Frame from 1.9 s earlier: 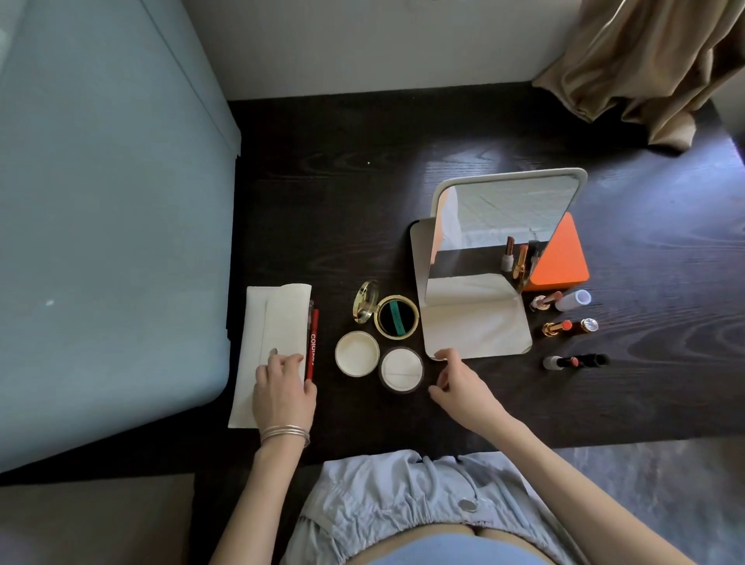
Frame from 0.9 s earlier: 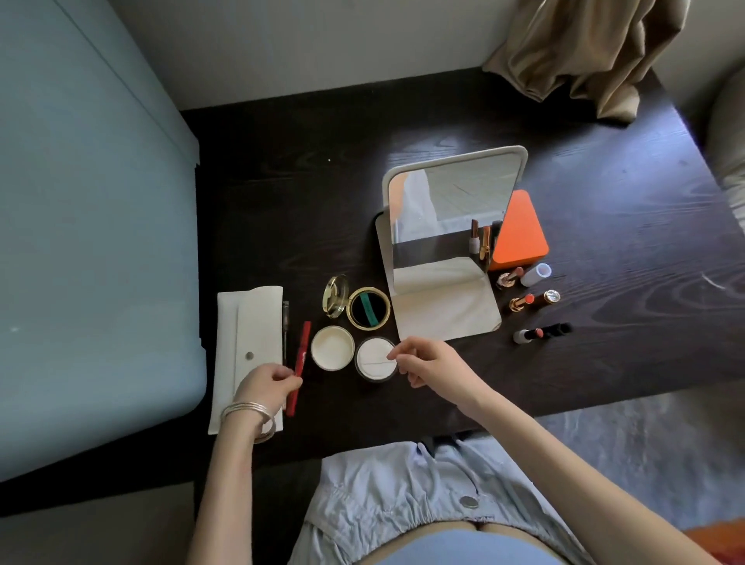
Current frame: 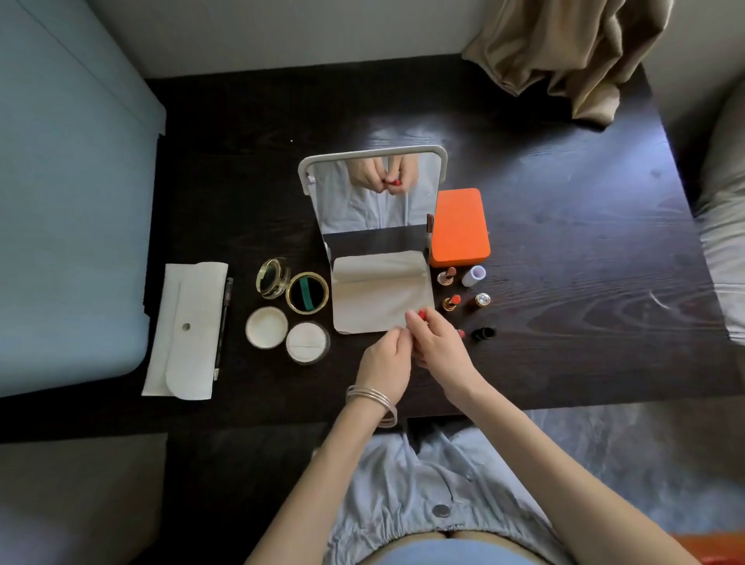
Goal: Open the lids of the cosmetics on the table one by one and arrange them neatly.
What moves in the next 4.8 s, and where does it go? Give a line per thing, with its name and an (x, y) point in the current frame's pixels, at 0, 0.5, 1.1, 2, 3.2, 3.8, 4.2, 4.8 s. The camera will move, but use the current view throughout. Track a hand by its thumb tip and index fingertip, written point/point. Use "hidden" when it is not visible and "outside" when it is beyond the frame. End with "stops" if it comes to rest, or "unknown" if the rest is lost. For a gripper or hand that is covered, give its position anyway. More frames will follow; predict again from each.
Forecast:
red eyeliner pen: (407, 340) (388, 368) (368, 365) (347, 358) (436, 358) (422, 359) (430, 349) (436, 346)
small red eyeliner cap: (423, 315) (417, 320) (401, 318) (389, 315) (510, 323) (507, 334) stops
left hand: (406, 326)/(413, 353) (400, 332)/(400, 361) (385, 327)/(380, 350) (360, 342)/(363, 340) (448, 349)/(453, 335) (430, 350)/(426, 341) (433, 342)/(423, 340) (439, 340)/(431, 339)
right hand: (406, 311)/(416, 333) (399, 318)/(410, 342) (385, 315)/(383, 337) (388, 312)/(394, 315) (510, 326)/(514, 315) (506, 349)/(515, 327) (506, 390)/(508, 393) (451, 372)/(459, 372)

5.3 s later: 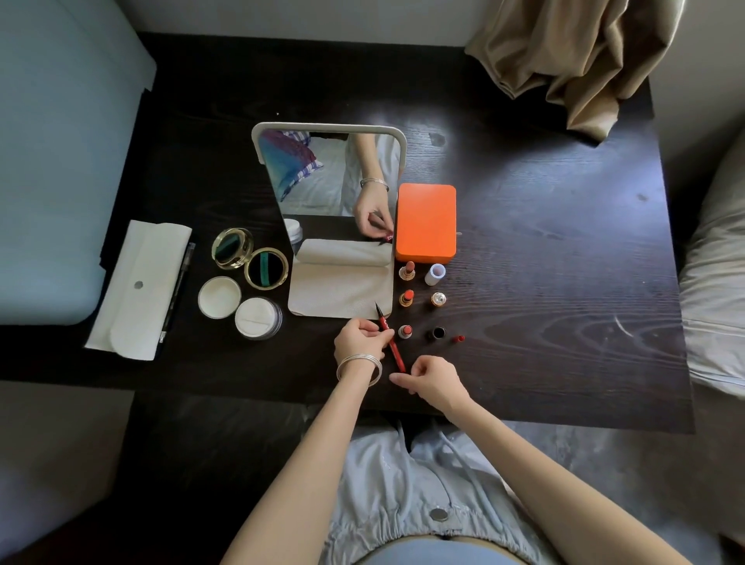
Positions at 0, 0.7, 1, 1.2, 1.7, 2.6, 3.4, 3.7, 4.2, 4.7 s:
black eyebrow pencil: (176, 294) (176, 294) (176, 294) (176, 279) (177, 278) (348, 316) (339, 331) (357, 344) (365, 341) (369, 343)
clear pencil cap: (190, 249) (190, 249) (190, 249) (189, 250) (199, 248) hidden (355, 297) (404, 342) (396, 354) (391, 347)
left hand: (392, 331)/(379, 330) (233, 313)/(231, 308) (168, 304)/(171, 287) (173, 306)/(167, 286) (177, 292)/(165, 296) (361, 290)/(366, 325) (345, 306)/(350, 293) (363, 330)/(357, 316) (369, 326)/(361, 321) (374, 322)/(365, 321)
right hand: (390, 374)/(415, 379) (249, 320)/(249, 320) (191, 299)/(190, 299) (185, 293)/(183, 292) (200, 295)/(197, 295) (361, 276)/(356, 305) (348, 294)/(347, 305) (391, 349)/(394, 362) (385, 363)/(387, 367) (380, 358)/(384, 360)

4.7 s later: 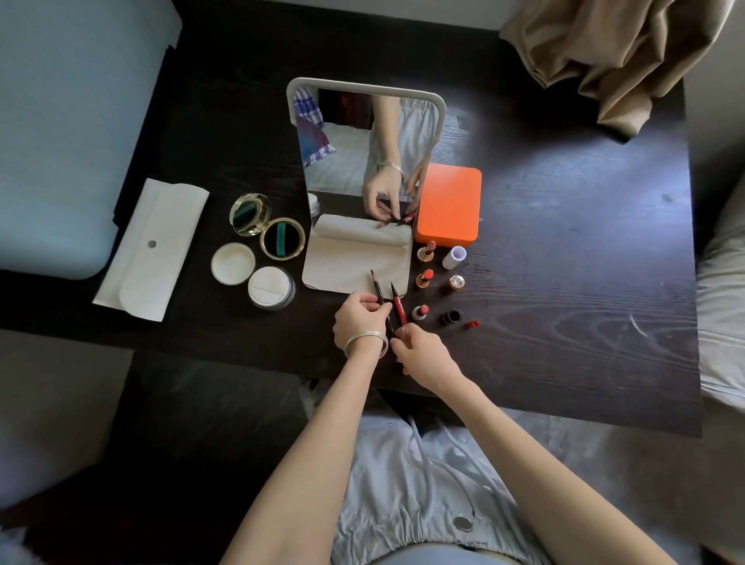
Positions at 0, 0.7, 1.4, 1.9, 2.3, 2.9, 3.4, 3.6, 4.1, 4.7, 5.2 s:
clear pencil cap: (404, 326) (399, 312) (482, 338) (494, 324) (485, 281) (475, 290) stops
left hand: (389, 300)/(380, 299) (384, 288)/(385, 303) (488, 346)/(491, 334) (498, 328)/(498, 316) (465, 278)/(477, 266) (448, 292)/(462, 279) (445, 294)/(458, 283) (445, 296)/(458, 284) (445, 297)/(458, 285) (443, 296)/(458, 283) (421, 293)/(432, 275)
right hand: (392, 336)/(395, 339) (383, 322)/(388, 330) (477, 347)/(476, 339) (482, 332)/(481, 321) (481, 290)/(479, 287) (475, 297)/(476, 293) (473, 293)/(471, 291) (472, 293)/(471, 289) (472, 298)/(480, 281) (480, 316)/(498, 291) (457, 309)/(470, 281)

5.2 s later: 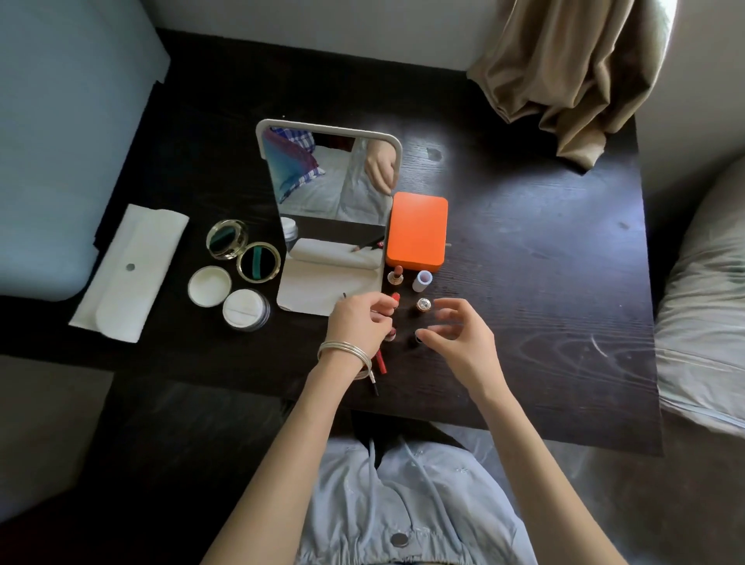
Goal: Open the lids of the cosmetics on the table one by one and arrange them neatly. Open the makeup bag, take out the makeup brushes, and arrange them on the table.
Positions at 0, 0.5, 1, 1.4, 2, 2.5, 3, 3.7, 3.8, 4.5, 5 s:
white makeup bag: (129, 271) (129, 271) (129, 271) (124, 273) (116, 326) (120, 329) (102, 347) (230, 422) (251, 436) (236, 428) (250, 415)
left hand: (383, 316)/(394, 299) (257, 323)/(259, 310) (128, 305)/(111, 283) (135, 282)/(116, 279) (117, 334)/(132, 337) (105, 331)/(123, 323) (110, 320)/(114, 320) (238, 408)/(240, 384) (260, 423)/(261, 396) (237, 410)/(245, 400) (250, 390)/(253, 335)
right hand: (417, 331)/(430, 304) (275, 327)/(286, 296) (153, 318)/(170, 295) (149, 315)/(165, 300) (107, 326)/(153, 317) (109, 339)/(148, 321) (120, 331)/(133, 328) (244, 406)/(275, 359) (268, 421)/(298, 374) (270, 416)/(259, 405) (279, 398)/(245, 390)

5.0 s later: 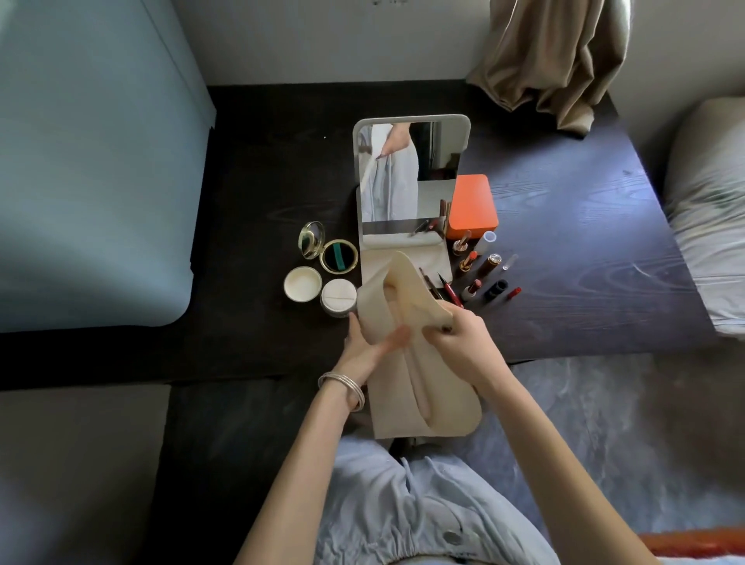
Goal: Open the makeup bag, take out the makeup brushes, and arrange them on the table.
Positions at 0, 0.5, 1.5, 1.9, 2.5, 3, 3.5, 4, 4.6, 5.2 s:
white makeup bag: (407, 353) (419, 357) (439, 367) (434, 368) (385, 391) (387, 394) (372, 391) (348, 382) (315, 356) (326, 347)
bunch of pink makeup brushes: hidden (393, 342) (426, 336) (427, 343) (470, 376) (462, 388) (465, 370) (433, 364) (370, 351) (375, 343)
thin black makeup brush: hidden hidden hidden hidden (456, 390) (449, 401) (433, 386) (418, 373) (357, 362) (359, 354)
left hand: (413, 323)/(369, 305) (395, 332)/(380, 317) (406, 319)/(418, 325) (394, 334)/(406, 347) (336, 355)/(333, 382) (367, 384)/(366, 375) (339, 383)/(344, 378) (318, 366)/(320, 362) (319, 357)/(313, 339) (332, 339)/(321, 327)
right hand: (433, 329)/(414, 321) (474, 319)/(462, 285) (397, 340)/(401, 341) (384, 347)/(395, 354) (445, 373)/(447, 356) (436, 385)/(440, 369) (440, 366)/(447, 351) (408, 362)/(413, 347) (344, 350)/(346, 336) (347, 343)/(352, 333)

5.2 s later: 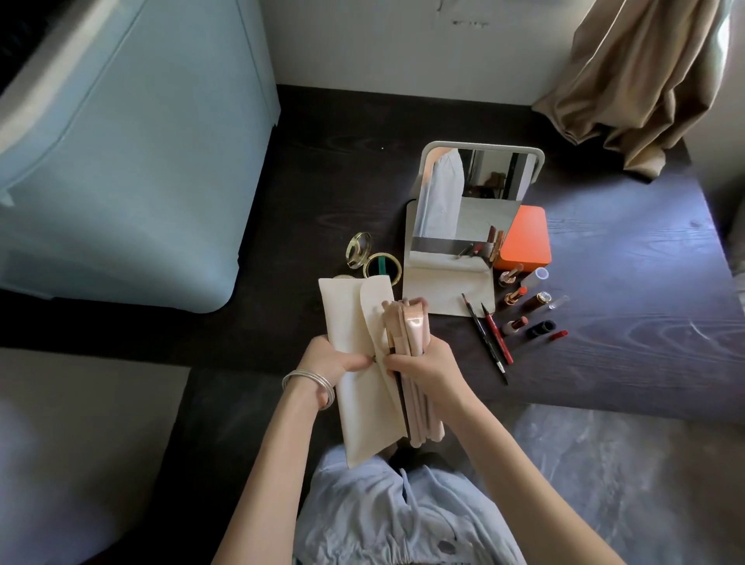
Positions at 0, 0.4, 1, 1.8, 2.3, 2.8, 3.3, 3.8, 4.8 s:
white makeup bag: (365, 366) (369, 357) (379, 359) (384, 357) (363, 349) (281, 291) (266, 293) stops
bunch of pink makeup brushes: (416, 369) (423, 364) (444, 372) (438, 367) (438, 365) (368, 322) (413, 324) (448, 350) (465, 353)
thin black makeup brush: (398, 379) (407, 376) (427, 377) (417, 378) (420, 371) (353, 327) (400, 325) (433, 328) (418, 301)
left hand: (374, 358)/(362, 344) (388, 335)/(377, 342) (388, 353)/(381, 343) (403, 356)/(387, 345) (377, 341)/(363, 325) (282, 280)/(263, 270) (372, 294)/(376, 296) (431, 326)/(428, 326) (406, 306)/(405, 301)
right hand: (388, 365)/(392, 355) (396, 359)/(403, 353) (417, 363)/(422, 350) (412, 356)/(429, 342) (412, 350)/(423, 343) (337, 313)/(344, 303) (387, 308)/(392, 304) (424, 337)/(428, 327) (443, 336)/(450, 331)

